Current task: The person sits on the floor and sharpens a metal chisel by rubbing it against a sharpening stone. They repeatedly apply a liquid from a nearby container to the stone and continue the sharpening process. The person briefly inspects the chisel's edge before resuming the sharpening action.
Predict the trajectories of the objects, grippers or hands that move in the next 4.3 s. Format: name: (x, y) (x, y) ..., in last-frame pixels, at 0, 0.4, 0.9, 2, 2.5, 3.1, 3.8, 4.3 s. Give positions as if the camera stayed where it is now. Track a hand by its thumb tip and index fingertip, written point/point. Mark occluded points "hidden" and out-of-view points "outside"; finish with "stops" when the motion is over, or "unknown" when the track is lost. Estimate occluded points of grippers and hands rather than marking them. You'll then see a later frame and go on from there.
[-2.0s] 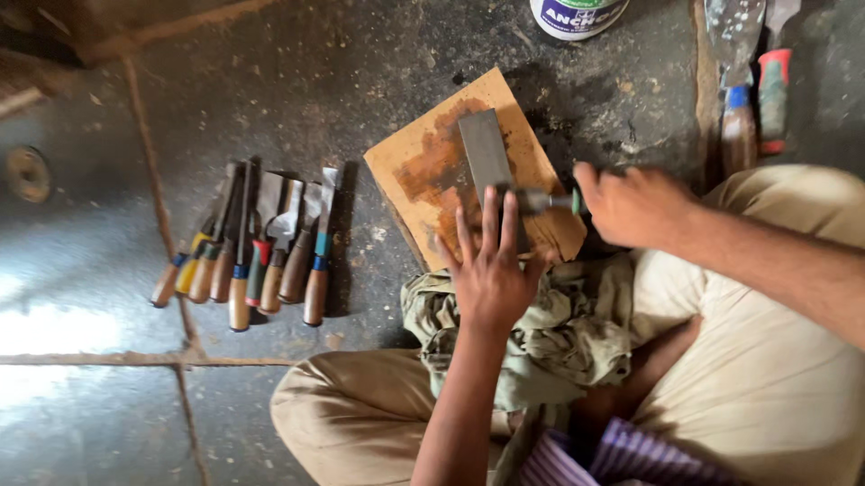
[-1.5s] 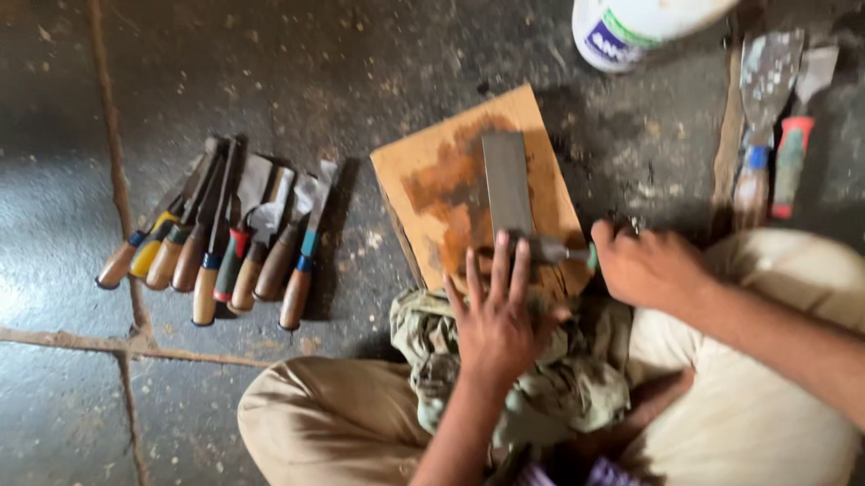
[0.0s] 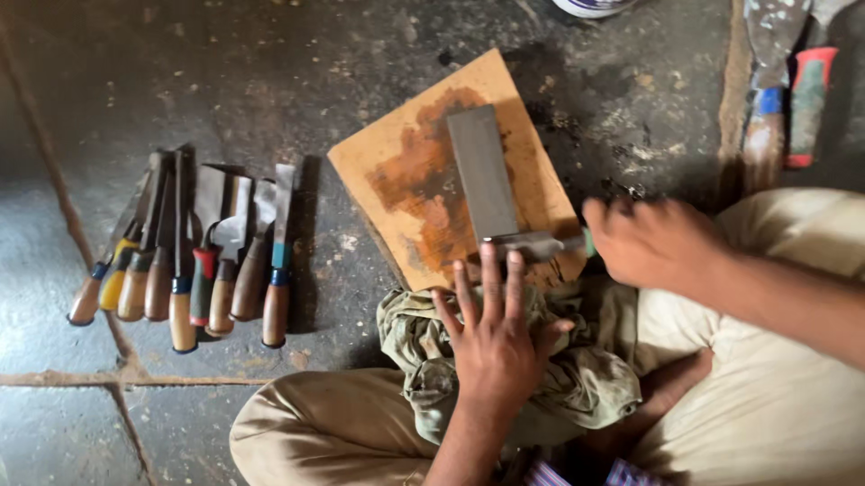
green-handled wide chisel: (584, 243) (591, 204) (594, 212) (625, 177) (628, 196) (629, 185) (587, 157) (593, 173)
left hand: (563, 300)/(508, 233) (568, 241)/(519, 173) (568, 258)/(524, 200) (544, 282)/(516, 219) (576, 283)/(527, 204) (569, 268)/(530, 196) (524, 256)/(468, 195) (532, 218)/(491, 157)
right hand: (611, 223)/(607, 192) (622, 196)/(627, 182) (597, 218)/(577, 198) (588, 193)/(602, 188) (588, 207)/(598, 203) (594, 208)/(601, 196) (573, 162)/(571, 150) (556, 182)/(544, 144)

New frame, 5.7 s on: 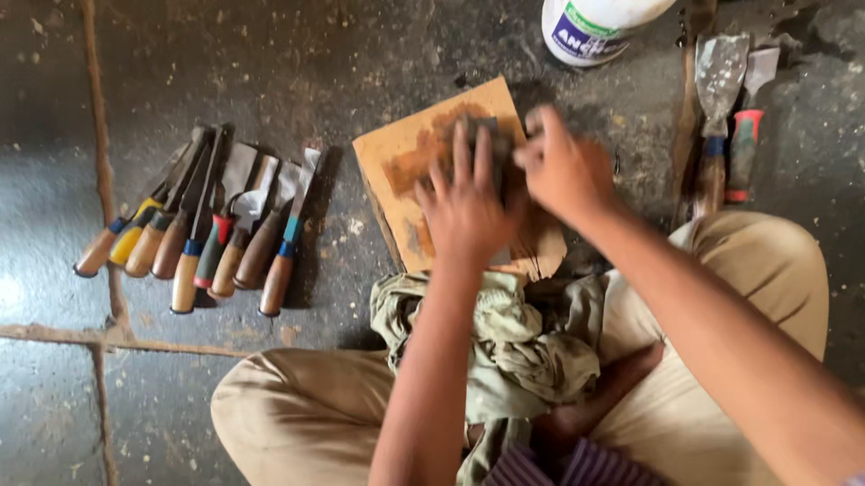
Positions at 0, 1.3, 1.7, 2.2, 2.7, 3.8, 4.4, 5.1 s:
green-handled wide chisel: (547, 155) (548, 199) (548, 192) (554, 193) (590, 181) (592, 147) (587, 159) (585, 151)
left hand: (527, 185)/(480, 127) (534, 251)/(499, 185) (529, 257)/(518, 193) (526, 257)/(515, 191) (512, 251)/(495, 194) (546, 246)/(515, 165) (545, 222)/(506, 144) (543, 226)/(511, 145)
right hand: (520, 154)/(534, 127) (540, 200)/(541, 171) (541, 198)/(553, 192) (540, 204)/(555, 199) (572, 185)/(581, 184) (568, 181)/(573, 177) (544, 172)/(555, 165) (558, 163)/(565, 158)

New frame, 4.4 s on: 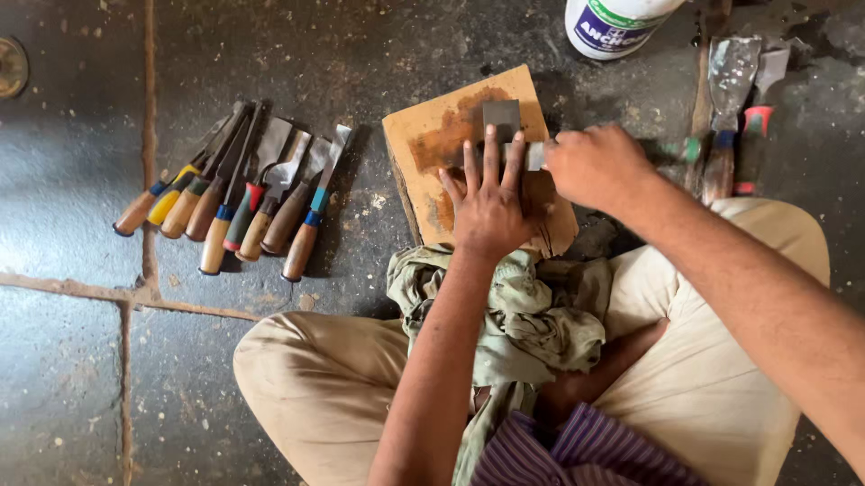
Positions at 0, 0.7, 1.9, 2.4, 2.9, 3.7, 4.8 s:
green-handled wide chisel: (595, 153) (593, 145) (571, 171) (570, 187) (564, 203) (559, 150) (582, 180)
left hand: (552, 212)/(518, 136) (550, 215)/(522, 138) (523, 210)/(500, 153) (542, 223)/(505, 166) (550, 246)/(507, 170) (546, 197)/(504, 111) (534, 231)/(533, 168)
right hand: (553, 165)/(564, 159) (567, 157)/(574, 153) (558, 185)/(542, 149) (562, 205)/(541, 167) (552, 221)/(553, 194) (543, 164)/(546, 139) (558, 176)/(572, 190)

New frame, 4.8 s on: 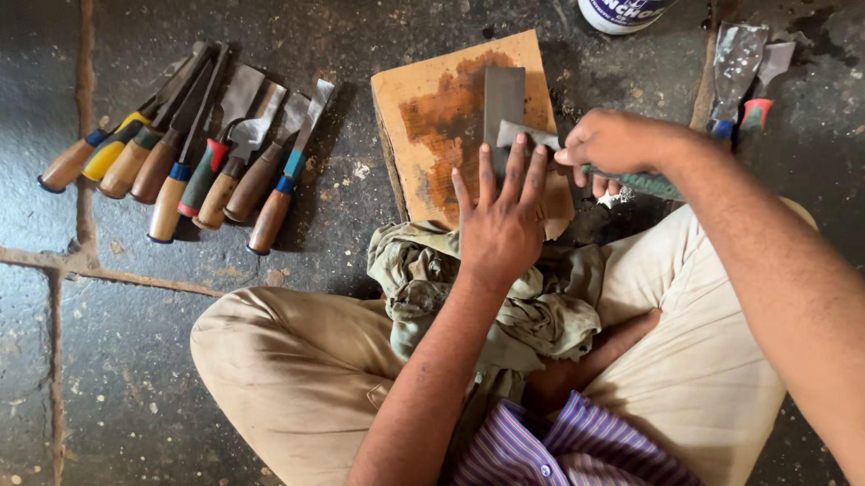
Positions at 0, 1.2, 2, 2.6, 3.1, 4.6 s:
green-handled wide chisel: (584, 162) (600, 105) (603, 216) (596, 220) (580, 118) (557, 182)
left hand: (531, 213)/(538, 145) (547, 183)/(520, 94) (550, 290)/(527, 206) (541, 276)/(514, 200) (528, 161)/(491, 83) (490, 217)/(504, 153)
right hand: (557, 157)/(569, 173) (568, 130)/(574, 124) (569, 213)/(572, 194) (566, 229)/(569, 206) (549, 130)/(566, 125) (536, 180)/(543, 165)

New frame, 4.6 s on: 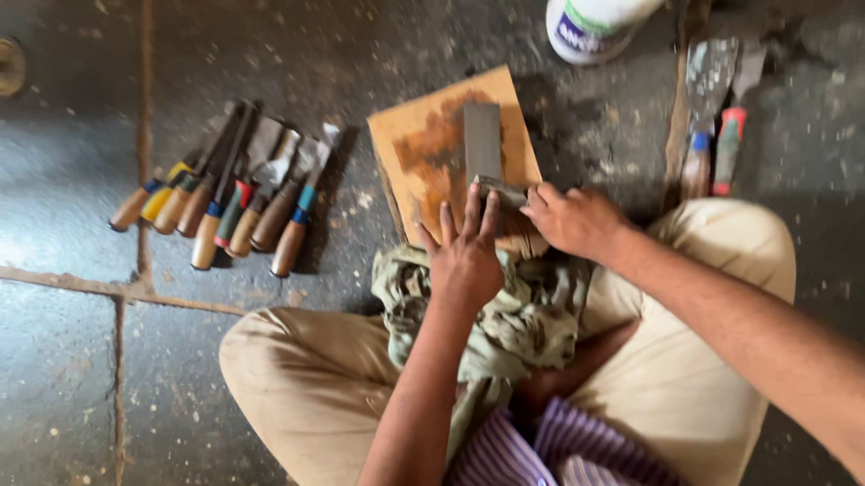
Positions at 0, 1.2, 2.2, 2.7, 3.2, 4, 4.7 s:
green-handled wide chisel: (547, 208) (548, 154) (561, 196) (563, 188) (563, 182) (582, 144) (585, 135)
left hand: (483, 244)/(491, 185) (492, 174)/(494, 111) (512, 280)/(524, 214) (511, 241)/(516, 179) (508, 224)/(509, 165) (520, 227)/(510, 165) (549, 188)/(549, 146)
right hand: (530, 207)/(538, 193) (535, 151)/(539, 142) (574, 208)/(566, 178) (568, 200)/(569, 176) (557, 198)/(571, 164) (554, 155)/(567, 144) (557, 125)/(567, 115)

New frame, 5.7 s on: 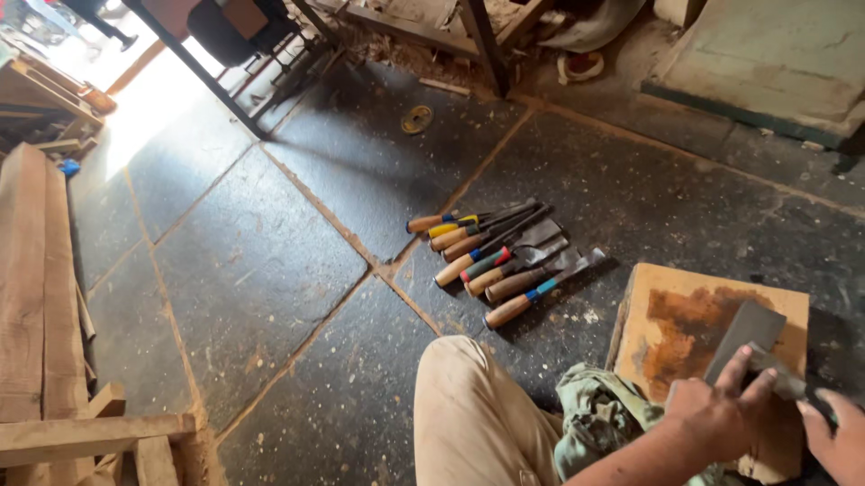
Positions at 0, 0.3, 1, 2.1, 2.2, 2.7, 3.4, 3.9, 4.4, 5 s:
green-handled wide chisel: (815, 402) (809, 395) (802, 396) (793, 391) (788, 375) (800, 398) (795, 417) (796, 402) (785, 419) (830, 389)
left hand: (753, 413)/(774, 374) (746, 411)/(766, 369) (739, 413)/(763, 370) (767, 372)/(718, 300) (735, 347)/(679, 265) (739, 407)/(750, 361) (737, 437)/(753, 385) (742, 406)/(766, 362) (729, 416)/(741, 377) (746, 382)/(785, 341)
right hand: (791, 385)/(812, 380) (785, 381)/(809, 377) (784, 379)/(791, 373) (767, 386)/(777, 376) (779, 389)/(791, 380) (785, 383)/(790, 374) (771, 391)/(777, 374) (766, 393)/(768, 375) (779, 434)/(777, 413) (819, 390)/(826, 387)

